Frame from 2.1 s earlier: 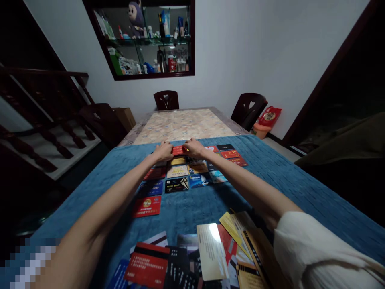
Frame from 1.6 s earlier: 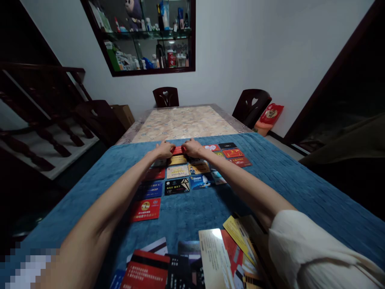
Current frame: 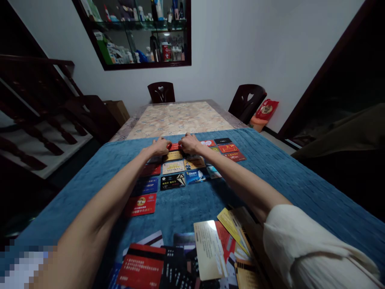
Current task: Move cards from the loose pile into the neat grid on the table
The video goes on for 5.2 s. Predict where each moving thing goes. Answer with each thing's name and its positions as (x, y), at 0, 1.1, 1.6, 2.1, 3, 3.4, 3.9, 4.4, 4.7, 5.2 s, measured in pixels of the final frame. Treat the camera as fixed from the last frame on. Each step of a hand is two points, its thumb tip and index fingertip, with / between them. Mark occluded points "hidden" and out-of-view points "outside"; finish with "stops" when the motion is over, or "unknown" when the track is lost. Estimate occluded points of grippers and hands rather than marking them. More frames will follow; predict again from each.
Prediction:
gold card: (250, 234) (250, 234) (250, 234) (245, 229) (230, 224) (231, 221) (226, 208) (220, 203) (219, 202) (219, 199)
left hand: (165, 152)/(172, 146) (203, 199)/(213, 192) (252, 267)/(260, 263) (243, 268)/(247, 260) (254, 278)/(233, 247) (245, 270)/(228, 256) (224, 241)/(222, 249) (217, 231)/(222, 235) (213, 228)/(220, 233) (212, 227)/(219, 230)
right hand: (183, 148)/(180, 147) (214, 178)/(213, 179) (240, 211)/(236, 211) (244, 227)/(234, 226) (248, 253)/(237, 230) (252, 261)/(238, 232) (247, 224)/(242, 225) (247, 222)/(248, 226) (249, 219)/(245, 220) (251, 216)/(244, 214)

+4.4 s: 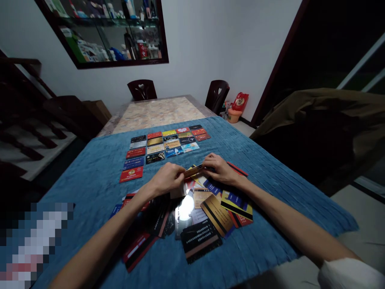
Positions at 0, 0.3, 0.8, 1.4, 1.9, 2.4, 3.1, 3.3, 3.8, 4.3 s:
left hand: (181, 175)/(186, 180) (179, 174)/(185, 179) (178, 174)/(185, 177) (184, 169)/(190, 168) (193, 172)/(196, 171) (189, 174)/(192, 174) (185, 179)/(187, 178) (179, 181)/(183, 180) (174, 180)/(181, 175) (172, 175)/(178, 171)
right hand: (202, 170)/(203, 173) (203, 169)/(201, 170) (202, 166)/(199, 166) (203, 162)/(199, 163) (200, 168)/(196, 168) (197, 171)/(193, 169) (199, 171)/(196, 171) (198, 172)/(193, 172) (195, 171)/(188, 169) (190, 177)/(185, 166)

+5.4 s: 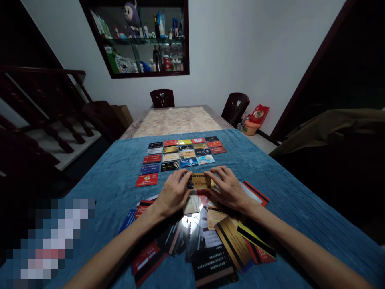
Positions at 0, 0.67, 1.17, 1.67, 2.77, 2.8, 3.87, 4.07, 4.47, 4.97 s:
gold card: (200, 181) (190, 164) (188, 156) stops
left hand: (188, 188)/(194, 174) (181, 171)/(185, 164) (180, 161)/(182, 158) (181, 158)/(182, 156) (182, 158)/(183, 159) (182, 158)/(183, 159) (187, 163)/(190, 162) (194, 170)/(197, 169) (215, 195)/(219, 193) (221, 209)/(226, 207)
right hand: (207, 187)/(203, 174) (197, 169)/(195, 163) (193, 160)/(193, 158) unknown

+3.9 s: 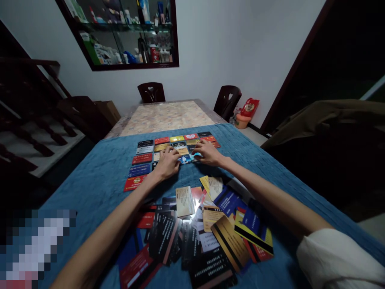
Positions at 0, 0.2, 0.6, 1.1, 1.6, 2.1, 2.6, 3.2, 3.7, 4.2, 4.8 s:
dark blue card: (229, 201) (229, 201) (229, 201) (226, 204) (219, 195) (216, 194) (216, 190) (217, 186) (216, 181) (213, 178) (211, 183)
left hand: (180, 162)/(182, 161) (187, 170)/(191, 168) (210, 194)/(214, 192) (217, 209)/(222, 206) (212, 202)/(212, 199) (213, 203)/(210, 199) (214, 196)/(211, 198) (206, 189)/(209, 191) (204, 188)/(208, 192) (203, 182)/(209, 181) (202, 181)/(207, 184)
right hand: (195, 157)/(192, 156) (202, 162)/(200, 162) (218, 178)/(217, 179) (223, 192)/(221, 191) (225, 204)/(217, 190) (224, 201)/(215, 191) (222, 195)/(217, 192) (222, 186)/(219, 187) (224, 182)/(221, 182) (221, 178)/(217, 176) (213, 181)/(210, 178)

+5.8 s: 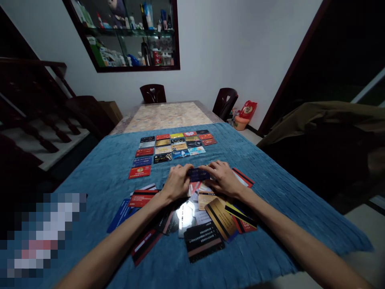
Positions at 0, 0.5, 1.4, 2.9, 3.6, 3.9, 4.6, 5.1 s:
dark blue card: (199, 174) (199, 174) (189, 174) (140, 163) stops
left hand: (187, 177)/(194, 170) (188, 177)/(195, 168) (182, 181)/(186, 167) (134, 168)/(139, 163) (135, 168)/(140, 163) (135, 167)/(140, 163) (135, 162)/(138, 162) (149, 162)/(152, 163)
right hand: (205, 180)/(199, 168) (204, 180)/(198, 166) (199, 180)/(195, 166) (150, 165)/(147, 160) (149, 166)/(148, 162) (150, 166)/(149, 161) (153, 163)/(150, 159) (168, 168)/(165, 167)

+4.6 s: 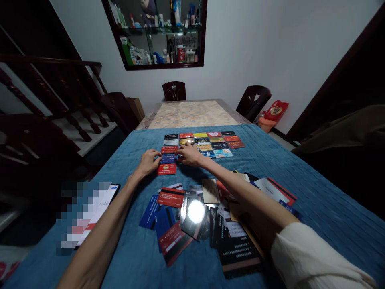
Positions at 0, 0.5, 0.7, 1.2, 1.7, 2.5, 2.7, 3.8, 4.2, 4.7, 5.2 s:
black card with cream back: (211, 191) (211, 191) (211, 191) (211, 191) (210, 192) (205, 183) (204, 183) (199, 175) stops
left hand: (161, 158)/(163, 158) (177, 160)/(179, 161) (190, 170)/(192, 169) (214, 204)/(210, 194) (207, 196)/(203, 194) (208, 194)/(198, 187) (207, 193)/(198, 188) (190, 176)/(194, 180) (190, 175)/(195, 177) (190, 176)/(195, 168) (190, 177)/(195, 168)
right hand: (179, 160)/(175, 156) (194, 168)/(191, 166) (202, 173)/(199, 171) (210, 182)/(208, 180) (208, 181)/(206, 178) (214, 185)/(206, 177) (214, 185)/(205, 178) (209, 174)/(207, 174) (209, 174)/(203, 169) (211, 175)/(204, 166) (210, 177)/(202, 166)

